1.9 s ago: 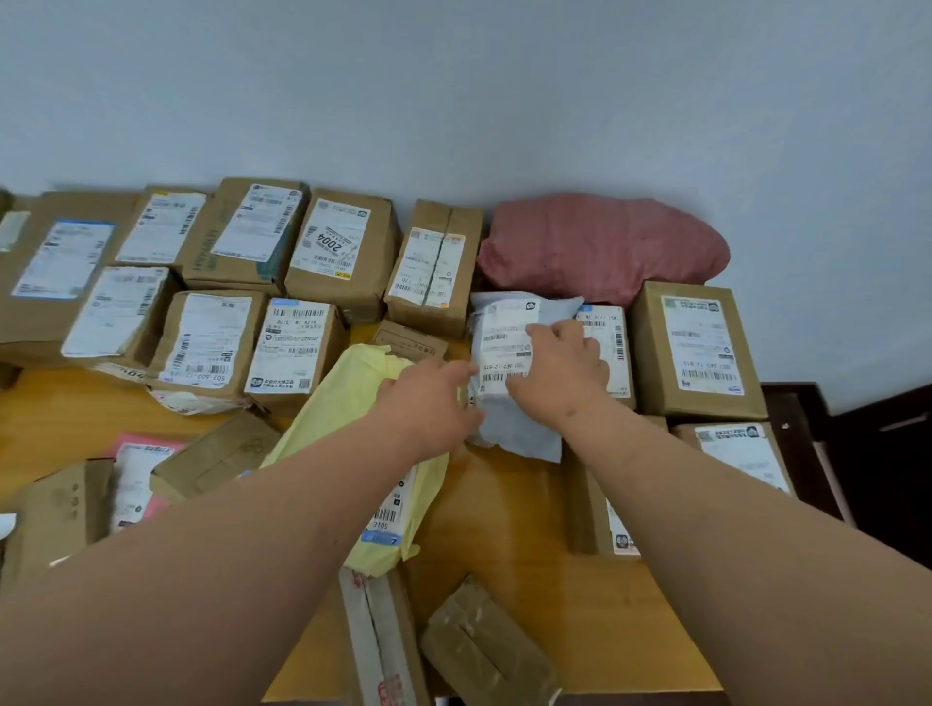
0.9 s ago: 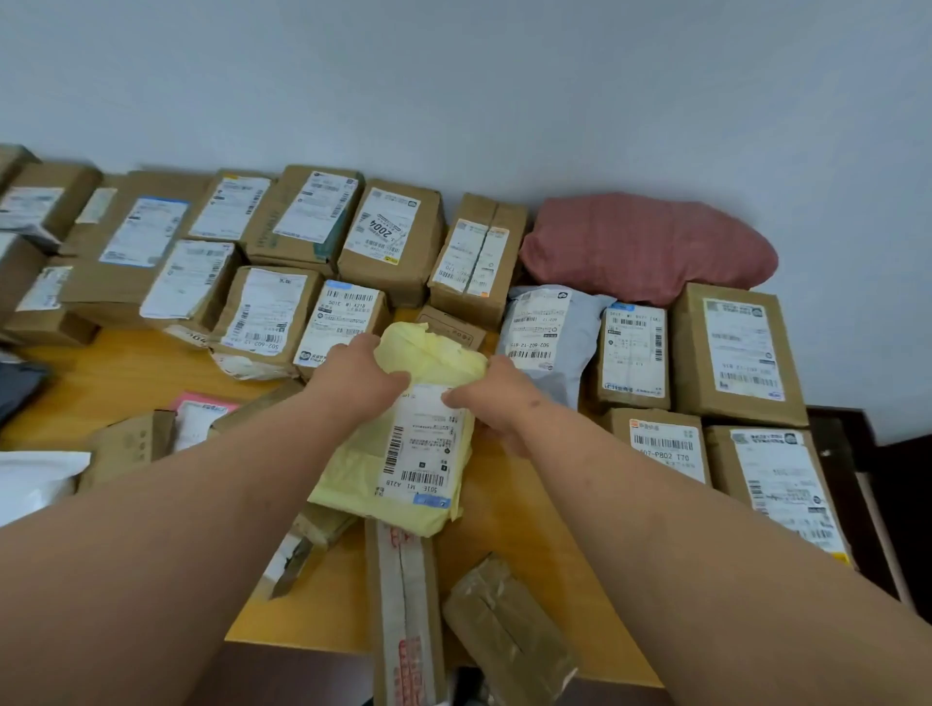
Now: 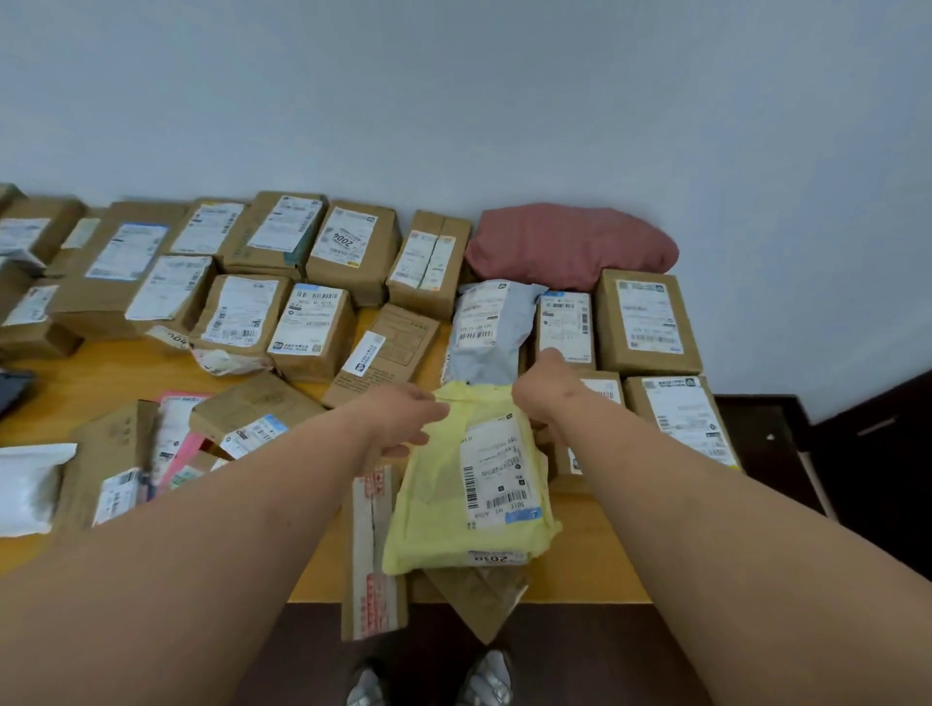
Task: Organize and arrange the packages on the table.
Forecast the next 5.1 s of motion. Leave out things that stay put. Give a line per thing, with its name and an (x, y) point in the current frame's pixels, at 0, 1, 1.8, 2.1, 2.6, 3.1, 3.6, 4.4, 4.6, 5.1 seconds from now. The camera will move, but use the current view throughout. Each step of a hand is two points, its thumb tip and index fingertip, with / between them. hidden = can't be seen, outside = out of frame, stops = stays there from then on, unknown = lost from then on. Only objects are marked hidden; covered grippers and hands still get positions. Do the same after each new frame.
yellow plastic mailer: (469, 477) (460, 453) (475, 467) stops
long narrow box with red-printed tape: (373, 553) (383, 561) (364, 560) (329, 587) (506, 604) (557, 602) (576, 588) (581, 588) (578, 588) (549, 606)
small taped box with large white label: (481, 597) (481, 597) (474, 577) (480, 554) (625, 573) (638, 589) (682, 572) (670, 547) stops
left hand: (446, 405)/(437, 403) (374, 529)/(378, 466) (360, 573)/(349, 526) (300, 587)/(318, 583) (475, 622)/(505, 610) (536, 585)/(569, 615) (566, 581)/(569, 600) (561, 608)/(571, 598) (558, 598)/(568, 592) (528, 566)/(532, 567)
right hand: (529, 389)/(534, 376) (456, 517)/(472, 501) (480, 608)/(480, 593) (509, 570)/(494, 575) (680, 598)/(638, 624) (626, 601)/(659, 601) (708, 610)/(701, 591) (662, 590)/(654, 629) (626, 594)/(632, 645) (665, 575)/(714, 591)

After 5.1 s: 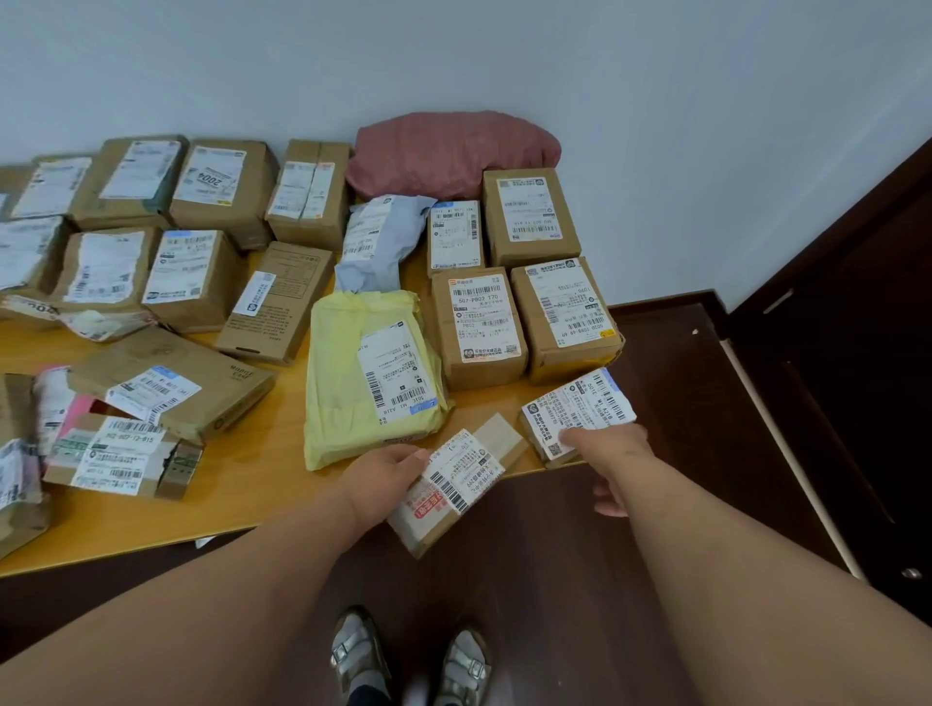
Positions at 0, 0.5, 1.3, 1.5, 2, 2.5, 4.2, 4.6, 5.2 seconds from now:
long narrow box with red-printed tape: (457, 483) (473, 475) (520, 408) (520, 402) (521, 392) (515, 378) (515, 378) hidden hidden
small taped box with large white label: (578, 416) (591, 437) (644, 444) (654, 472) (536, 454) (532, 444) (553, 420) hidden hidden
left hand: (426, 448)/(436, 452) (448, 433)/(448, 437) (494, 422)/(506, 387) (500, 414)/(494, 388) (520, 422)/(493, 392) (506, 471)/(497, 400) (351, 615)/(330, 592) (360, 574)/(349, 557) (341, 552)/(329, 533)
right hand: (558, 436)/(604, 442) (598, 424)/(647, 429) (693, 421)/(707, 440) (687, 434)/(688, 452) (562, 454)/(562, 446) (561, 440)/(568, 435) unknown

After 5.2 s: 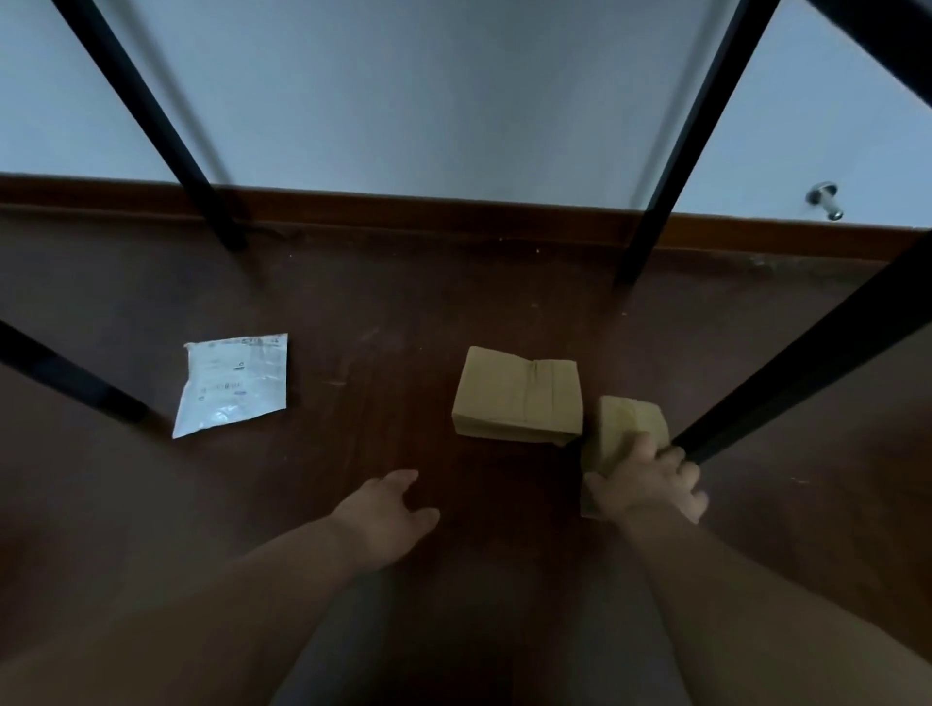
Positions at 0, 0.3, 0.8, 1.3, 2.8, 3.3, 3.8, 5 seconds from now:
taped cardboard box with blue print: (626, 448) (594, 527) (423, 518) (311, 536) (323, 442) (324, 444) (325, 446) hidden
dented plain cardboard box: (518, 395) (518, 395) (510, 389) (442, 462) (371, 540) (374, 540) (376, 540) hidden
white square padded mailer: (233, 383) (233, 383) (233, 383) (233, 383) (233, 383) (231, 381) (265, 461) hidden
left hand: (434, 511)/(411, 468) (471, 484)/(432, 466) (425, 468)/(402, 468) (307, 486)/(294, 485) (231, 377)/(267, 403) (211, 462)/(230, 425) (254, 463)/(251, 452) unknown
right hand: (587, 472)/(640, 444) (591, 538)/(623, 495) (454, 442)/(467, 411) (428, 457)/(460, 374) (331, 379)/(320, 417) unknown

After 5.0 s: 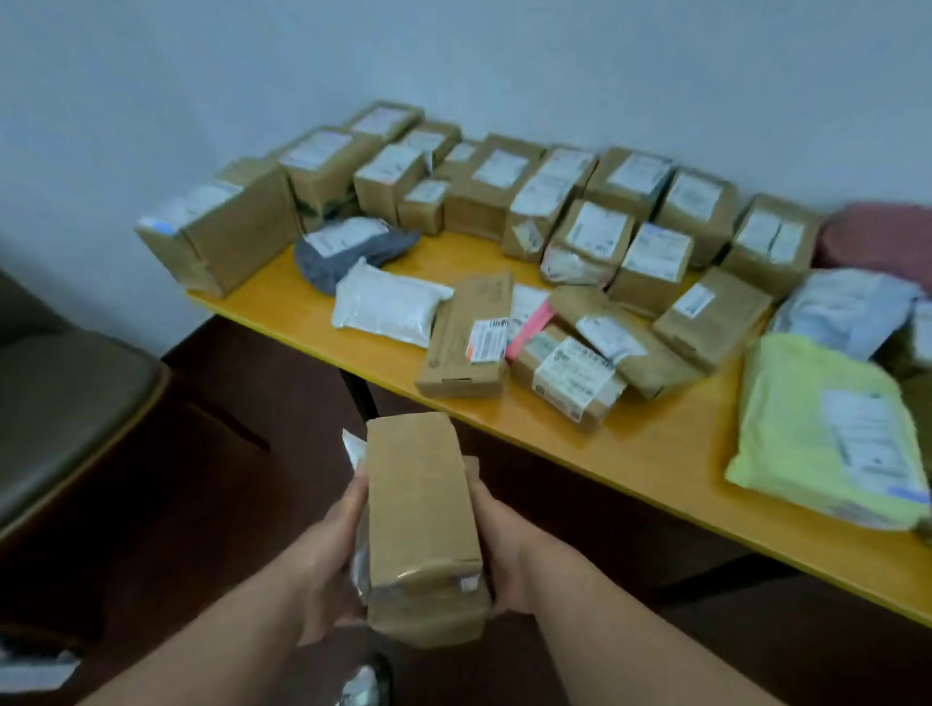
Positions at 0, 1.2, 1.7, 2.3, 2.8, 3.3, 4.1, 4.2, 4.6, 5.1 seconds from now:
taped cardboard box with blue print: (422, 509) (407, 104) (420, 105) (429, 116) (453, 81) (547, 120) (553, 218) (549, 222) (559, 236) (604, 254)
dented plain cardboard box: (428, 619) (406, 243) (430, 225) (442, 223) stops
white square padded mailer: (357, 473) (356, 180) (380, 202) (403, 181) stops
flat cardboard box with blue-edged label: (623, 339) (623, 339) (623, 339) (623, 339) (623, 339) (623, 339) (622, 350) (609, 356) (621, 391) (645, 418)
left hand: (372, 459)/(397, 500) (376, 25)/(389, 143) (393, 82)/(393, 139) (415, 97)/(409, 116) (454, 54)/(444, 74) (567, 102)/(534, 140) (565, 202)/(516, 200) (561, 209)/(513, 204) (569, 222)/(523, 213) (619, 240)/(575, 224)
right hand: (447, 451)/(423, 523) (424, 69)/(419, 183) (436, 84)/(453, 151) (453, 102)/(491, 152) (490, 29)/(490, 87) (530, 110)/(576, 148) (590, 353)/(615, 338) (593, 360)/(624, 345) (594, 382)/(657, 377) (642, 392)/(683, 363)

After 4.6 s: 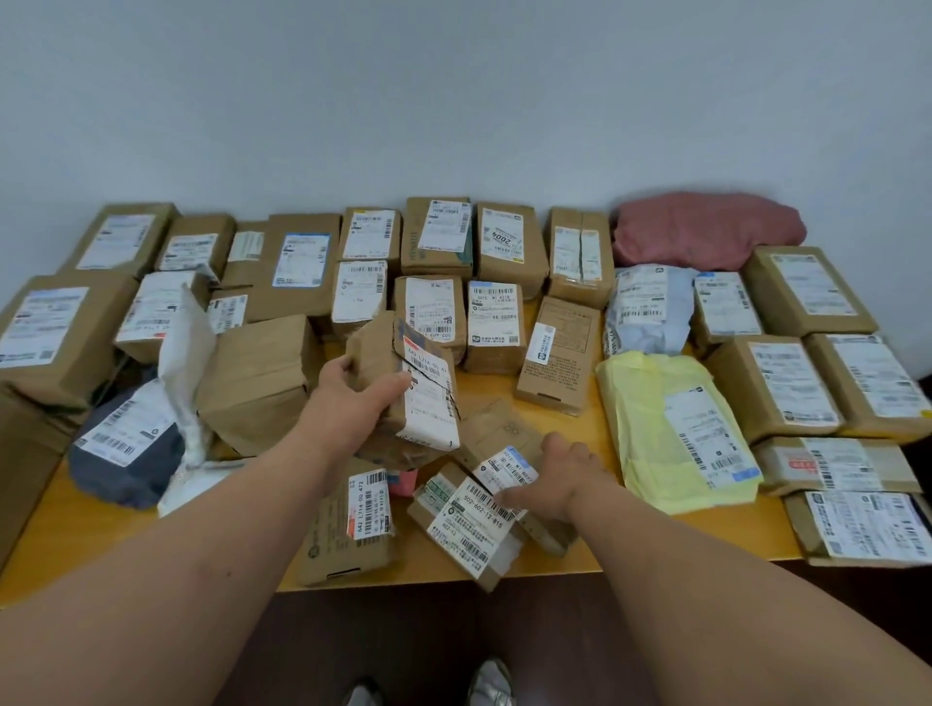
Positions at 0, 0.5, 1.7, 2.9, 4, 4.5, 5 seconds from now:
taped cardboard box with blue print: (403, 387) (454, 392) (460, 403) (496, 405) (487, 404) stops
white square padded mailer: (185, 364) (185, 364) (185, 364) (185, 364) (190, 357) (151, 405) (151, 405)
flat cardboard box with blue-edged label: (517, 470) (550, 500) (574, 487) (562, 465) stops
flat printed box with orange-marked barcode label: (349, 524) (349, 524) (349, 524) (349, 524) (349, 524) (349, 524) (350, 486)
slim printed box with small white label: (559, 354) (559, 354) (564, 345) (581, 345) stops
left hand: (408, 371)/(352, 353) (465, 375)/(412, 348) (461, 382)/(418, 362) (404, 389)/(399, 365) (194, 392)/(118, 380) (210, 436)/(212, 463) (288, 445)/(292, 466)
right hand: (495, 499)/(543, 450) (539, 489)/(560, 435) (520, 423)/(528, 385) (525, 373)/(543, 362) (287, 375)/(314, 355) (323, 377)/(350, 367) (371, 425)/(382, 429)

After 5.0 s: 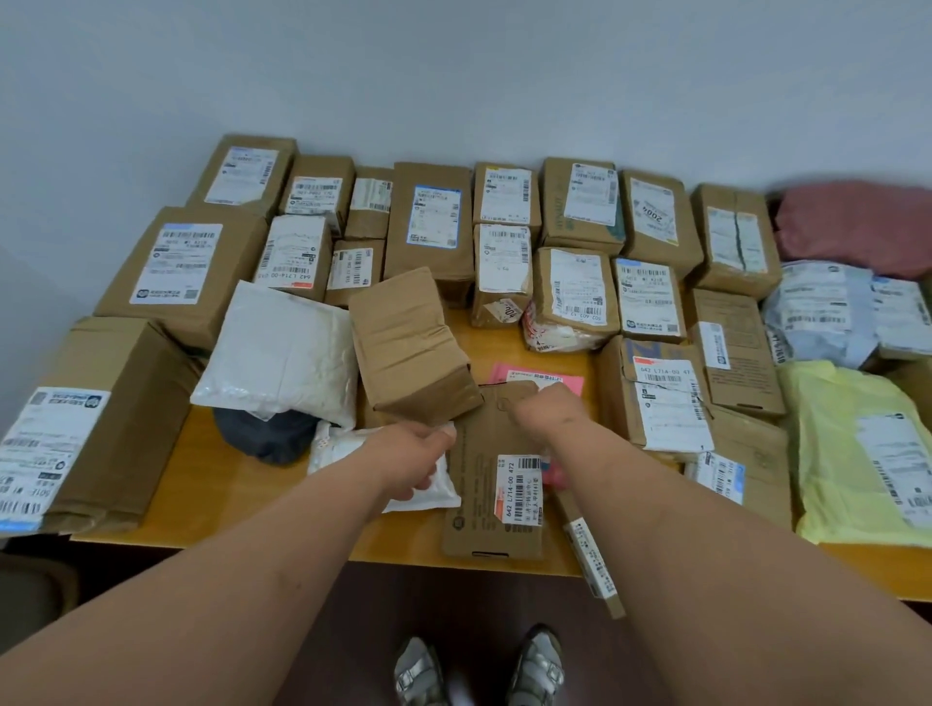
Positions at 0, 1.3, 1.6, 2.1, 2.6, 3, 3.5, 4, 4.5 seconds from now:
small box with green tape and white label: (591, 556) (591, 556) (591, 556) (591, 556) (594, 538) (585, 540) (561, 514) (441, 351) (380, 356)
flat printed box with orange-marked barcode label: (495, 469) (633, 403) (683, 436) (741, 471) (740, 495) (732, 475) (706, 457) (604, 484) (514, 445)
left hand: (452, 423)/(446, 442) (621, 402)/(611, 391) (681, 430)/(675, 420) (713, 445)/(690, 421) (621, 632)/(638, 524) (558, 560)/(642, 508) (578, 553)/(588, 459) (500, 377)/(424, 364) (419, 367)/(374, 372)
right hand: (521, 408)/(529, 412) (721, 373)/(700, 375) (740, 426)/(720, 420) (821, 472)/(795, 457) (823, 497)/(803, 489) (793, 469)/(782, 450) (749, 438)/(740, 420) (640, 443)/(624, 427) (551, 426)/(544, 416)

